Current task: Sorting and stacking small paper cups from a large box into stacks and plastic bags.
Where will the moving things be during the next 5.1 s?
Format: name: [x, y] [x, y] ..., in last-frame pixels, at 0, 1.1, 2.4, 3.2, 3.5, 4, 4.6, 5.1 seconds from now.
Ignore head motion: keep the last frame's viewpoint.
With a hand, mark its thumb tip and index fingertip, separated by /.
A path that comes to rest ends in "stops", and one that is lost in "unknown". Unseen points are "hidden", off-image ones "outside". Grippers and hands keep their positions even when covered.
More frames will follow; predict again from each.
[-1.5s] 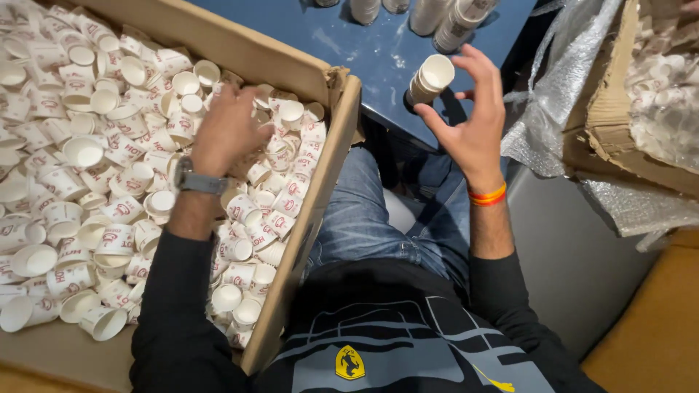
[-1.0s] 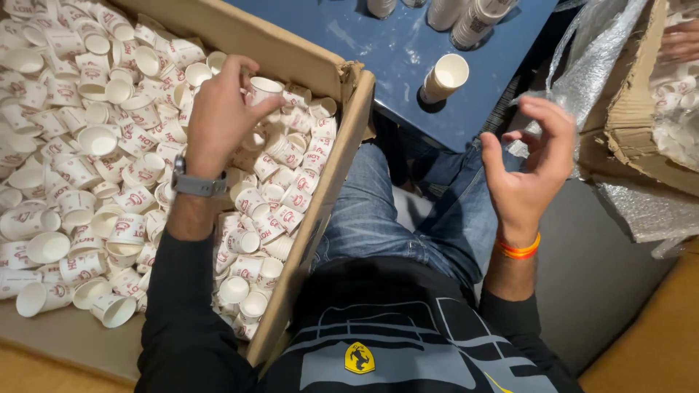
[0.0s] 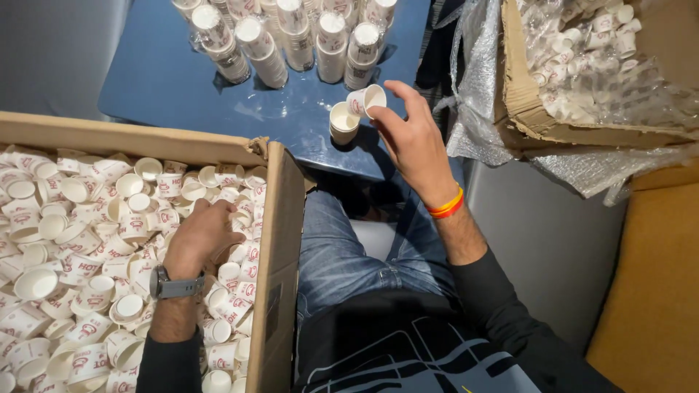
stack of paper cups: [344, 123] [344, 123] [344, 123] [364, 118] [354, 132] [336, 130] [330, 116] [331, 121]
white paper cup with red print: [367, 102] [340, 118] hidden hidden hidden hidden hidden hidden
white paper cup with red print: hidden [255, 199] [317, 159] [328, 106] [352, 108] [336, 124] [329, 106] [335, 111]
left hand: [242, 240]/[230, 210] [254, 219]/[244, 180] [317, 183]/[302, 136] [343, 128]/[321, 73] [365, 121]/[352, 74] [348, 137]/[343, 105] [172, 188]/[151, 171] [165, 207]/[160, 201]
right hand: [374, 126]/[374, 109] [365, 138]/[349, 122] [334, 149]/[357, 92] [344, 124]/[374, 93] [330, 141]/[361, 99] [326, 151]/[334, 114] [313, 141]/[332, 111] [313, 145]/[328, 121]

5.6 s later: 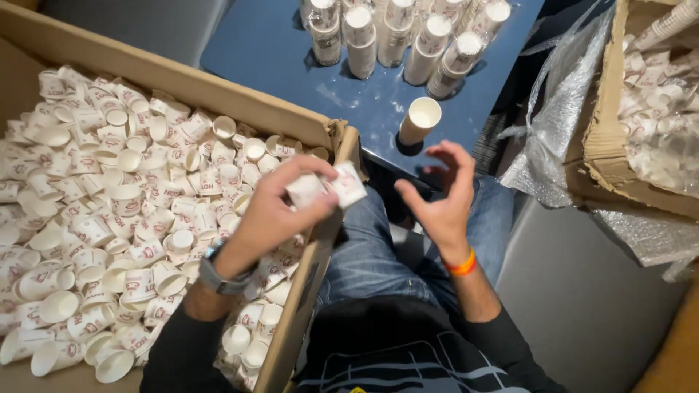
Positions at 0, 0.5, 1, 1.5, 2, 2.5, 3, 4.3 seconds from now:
stack of paper cups: [419, 121] [419, 121] [419, 121] [419, 121] [419, 121] [436, 113] [435, 116] [431, 127]
white paper cup with red print: [345, 186] [497, 140] [452, 98] [443, 104] [440, 112] hidden hidden hidden
white paper cup with red print: [307, 192] [347, 166] [405, 104] [407, 73] [436, 86] [437, 109] [434, 111] [435, 120]
left hand: [331, 198]/[331, 175] [359, 152]/[365, 146] [413, 117]/[409, 72] [416, 85]/[399, 56] [443, 102]/[432, 81] [445, 129]/[445, 90] [450, 129]/[441, 89] [160, 95]/[157, 93]
right hand: [398, 186]/[442, 144] [468, 149]/[502, 111] [434, 107]/[455, 101] [421, 121]/[437, 108] [423, 123]/[466, 91] [420, 126]/[423, 108] [414, 133]/[419, 118] [403, 144]/[418, 122]

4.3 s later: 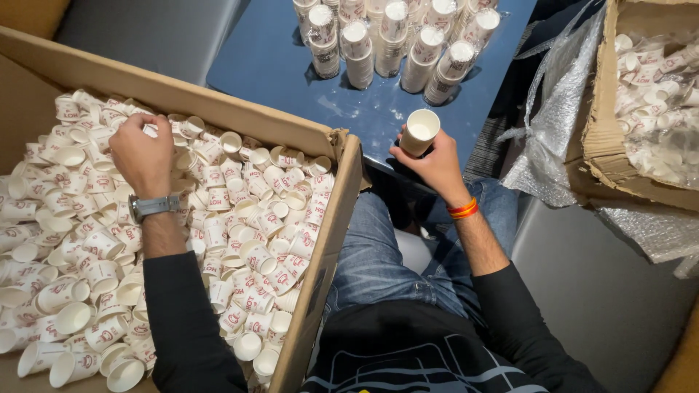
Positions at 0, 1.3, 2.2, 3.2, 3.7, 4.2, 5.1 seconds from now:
stack of paper cups: [419, 132] [419, 131] [412, 123] [427, 116] [435, 111] stops
white paper cup with red print: hidden [367, 114] [415, 114] [431, 106] stops
left hand: [157, 120]/[154, 119] [355, 112]/[362, 96] [421, 149]/[422, 90] [255, 195]/[252, 183] [411, 218]/[414, 193] [391, 257]/[388, 239] [389, 258]/[386, 239]
right hand: [393, 151]/[406, 128] [465, 120]/[484, 90] [399, 147]/[412, 123] [406, 137]/[428, 118] [528, 302]/[550, 284] [490, 392]/[493, 391] outside

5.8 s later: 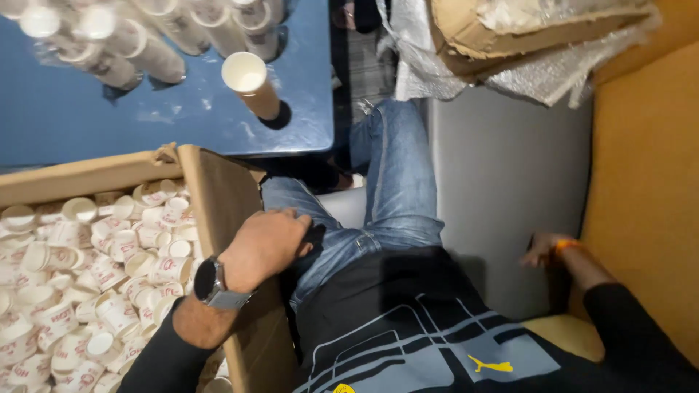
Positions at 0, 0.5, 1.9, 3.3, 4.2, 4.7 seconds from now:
clear plastic sleeve bag: hidden hidden hidden [422, 92] [437, 144] [429, 149]
left hand: [309, 250]/[301, 228] [306, 244]/[302, 222] [374, 218]/[376, 205] [408, 104]/[420, 104] [442, 179]/[424, 139] [418, 153]/[415, 140]
right hand: [520, 263]/[535, 266] [513, 150]/[532, 133] unknown

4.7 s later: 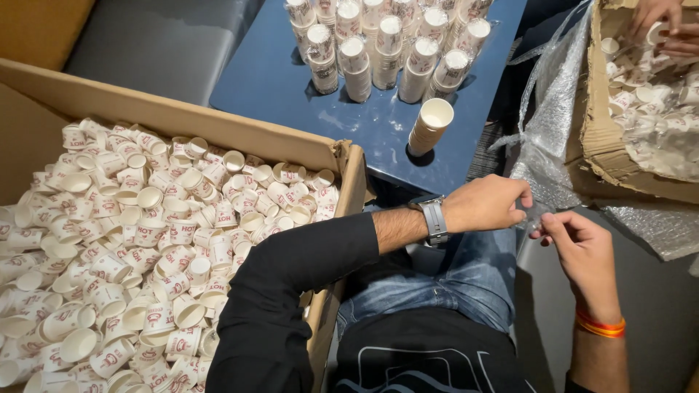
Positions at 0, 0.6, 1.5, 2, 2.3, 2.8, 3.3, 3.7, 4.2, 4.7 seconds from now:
stack of paper cups: [429, 127] [429, 127] [429, 127] [429, 127] [429, 127] [429, 127] [410, 129] [476, 131] [452, 183] [447, 184]
clear plastic sleeve bag: [533, 217] [528, 234] [437, 253] [421, 221] [458, 252] [461, 271] [405, 206] [406, 203] [405, 210] [410, 198]
left hand: [522, 216]/[522, 205] [543, 237]/[528, 221] [429, 234]/[432, 227] [420, 206]/[416, 191] [451, 271]/[447, 246] [440, 305]/[446, 267] [402, 186]/[396, 181] [400, 181]/[394, 178] [406, 175]/[403, 172] [413, 166]/[412, 156]
right hand: [548, 219]/[538, 226] [531, 224]/[526, 230] [475, 238]/[474, 234] [461, 226]/[477, 201] [509, 333]/[501, 309] [505, 345]/[503, 325] [393, 155]/[427, 103] [441, 161]/[466, 122] [426, 213]/[443, 170] [424, 212]/[437, 173]

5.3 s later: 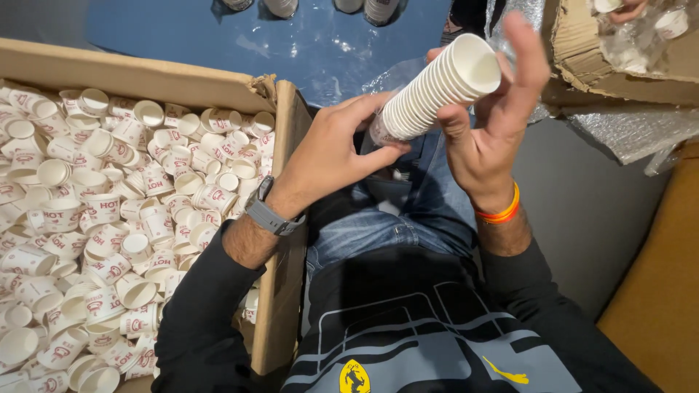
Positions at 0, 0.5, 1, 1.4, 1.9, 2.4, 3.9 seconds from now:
stack of paper cups: [435, 92] [392, 103] [383, 111] [380, 118] [346, 167] [343, 151] outside
clear plastic sleeve bag: [388, 126] [388, 125] [382, 127] [382, 117] [348, 165] [344, 153] outside
left hand: [404, 150]/[401, 91] [400, 146]/[391, 79] [403, 151]/[388, 68] [406, 152]/[396, 65] [361, 106]/[385, 98] [334, 88]/[351, 73] [360, 101]/[347, 79]
right hand: [436, 127]/[495, 28] [390, 145]/[401, 87] [401, 127]/[402, 106] [406, 115]/[408, 102] [375, 149]/[377, 101] [382, 166]/[396, 123] [327, 47]/[331, 27]

